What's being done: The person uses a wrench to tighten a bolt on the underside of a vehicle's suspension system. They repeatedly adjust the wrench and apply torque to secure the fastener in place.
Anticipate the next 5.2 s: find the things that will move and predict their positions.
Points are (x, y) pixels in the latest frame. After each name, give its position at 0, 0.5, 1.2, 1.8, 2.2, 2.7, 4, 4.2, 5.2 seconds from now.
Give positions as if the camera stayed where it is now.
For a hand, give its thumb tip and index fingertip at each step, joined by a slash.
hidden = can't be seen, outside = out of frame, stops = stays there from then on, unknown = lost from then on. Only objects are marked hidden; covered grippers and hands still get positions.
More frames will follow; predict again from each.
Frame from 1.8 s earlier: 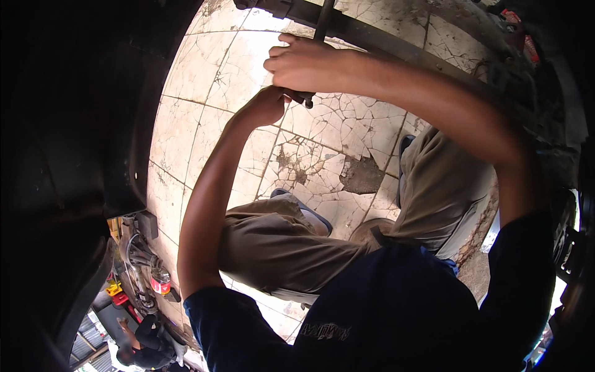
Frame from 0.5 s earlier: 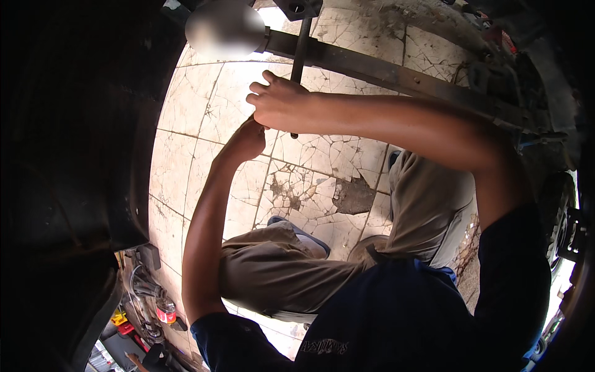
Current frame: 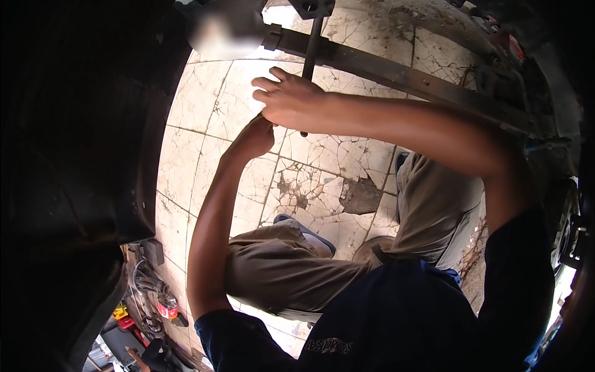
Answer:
small rusty brown metal plate: hidden hidden (289, 131) (287, 129) (290, 127) (294, 125) (287, 130) (280, 139) (284, 140)
left hand: (264, 128)/(275, 122) (271, 127)/(276, 124) (273, 131)/(282, 128) (276, 130)/(289, 134) (278, 127)/(288, 128) (279, 128)/(288, 128) (281, 129)/(289, 132) (277, 135)/(285, 137) (276, 138)/(285, 142)
right hand: (284, 116)/(284, 114) (279, 116)/(278, 114) (285, 118)/(284, 118) (286, 113)/(286, 113) (292, 115)/(296, 114) (289, 112)/(293, 112) (285, 118)/(288, 115) (285, 127)/(286, 123) (286, 132)/(283, 124)

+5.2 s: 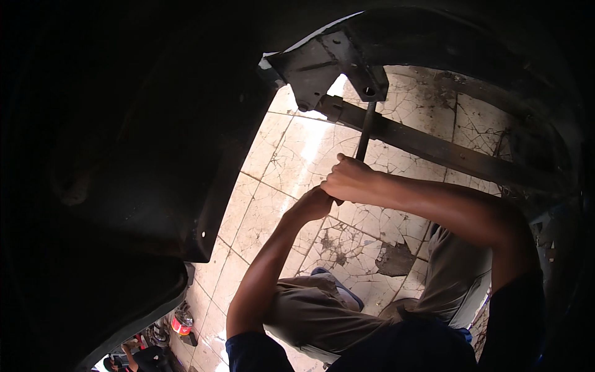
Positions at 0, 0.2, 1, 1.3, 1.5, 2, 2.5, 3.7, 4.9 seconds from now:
right hand: (341, 194)/(339, 187) (343, 188)/(347, 187) (346, 184)/(349, 184) (344, 188)/(346, 186) (344, 187)/(347, 186) (345, 187)/(351, 187) (345, 196)/(351, 194) (347, 195)/(350, 184) (349, 200)/(353, 193)

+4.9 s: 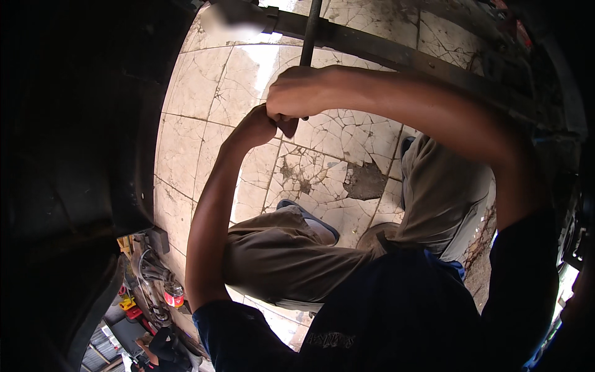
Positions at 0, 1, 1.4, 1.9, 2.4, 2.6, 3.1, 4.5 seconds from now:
small rusty brown metal plate: (288, 126) (282, 125) (281, 119) (280, 126) (282, 125) (288, 108) (282, 113) (284, 128)
left hand: (273, 118)/(284, 120) (270, 115)/(283, 116) (262, 119)/(281, 115) (264, 116)/(277, 111) (262, 113)/(272, 111) (262, 115)/(285, 111) (270, 117)/(285, 112) (272, 119)/(281, 118)
right hand: (290, 121)/(294, 113) (281, 108)/(285, 101) (289, 119)/(290, 110) (285, 109)/(287, 105) (292, 115)/(290, 113) (285, 107)/(283, 104) (278, 102)/(283, 102) (286, 117)/(285, 112)

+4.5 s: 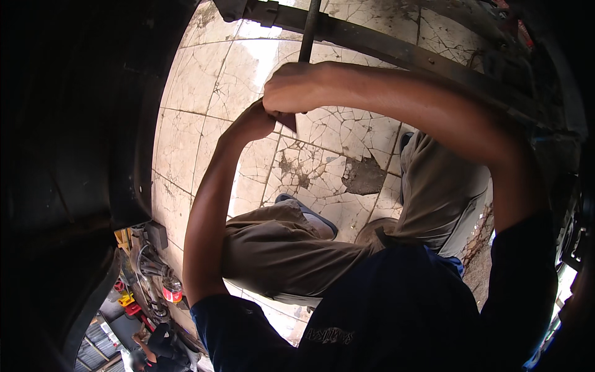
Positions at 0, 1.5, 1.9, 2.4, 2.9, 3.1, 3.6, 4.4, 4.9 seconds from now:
small rusty brown metal plate: (287, 120) (285, 105) (287, 103) (288, 99) (288, 104) (292, 106) (297, 95) (280, 103) (281, 104)
left hand: (276, 111)/(285, 110) (290, 126)/(285, 106) (297, 108)/(292, 107) (292, 102)/(290, 105) (292, 100)/(292, 107) (299, 106)/(302, 113) (293, 97)/(296, 105) (291, 97)/(294, 105) (284, 101)/(285, 112)
right hand: (290, 108)/(289, 104) (298, 96)/(299, 99) (300, 93)/(302, 94) (298, 90)/(300, 90) (296, 95)/(297, 97) (296, 99)/(299, 100) (294, 85)/(297, 85) (294, 98)/(297, 97) (288, 94)/(292, 91)

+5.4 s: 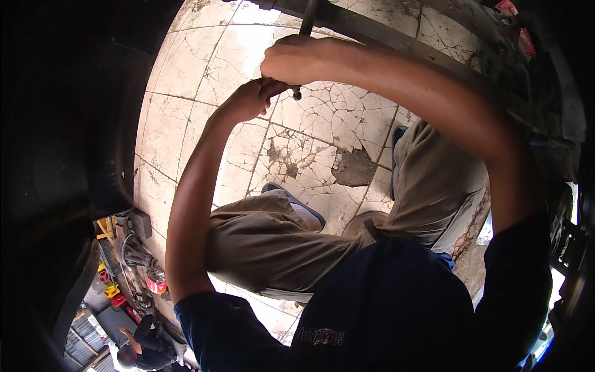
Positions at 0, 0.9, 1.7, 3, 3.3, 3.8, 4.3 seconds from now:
left hand: (279, 82)/(270, 96) (271, 83)/(271, 87) (277, 88)/(278, 91) (292, 91)/(288, 105) (286, 96)/(284, 104) (282, 96)/(283, 94) (280, 111)/(279, 97)
right hand: (283, 77)/(286, 75) (283, 74)/(283, 75) (287, 75)/(288, 76) (291, 82)/(297, 83) (289, 82)/(293, 83) (297, 81)/(301, 81) (290, 92)/(286, 88)

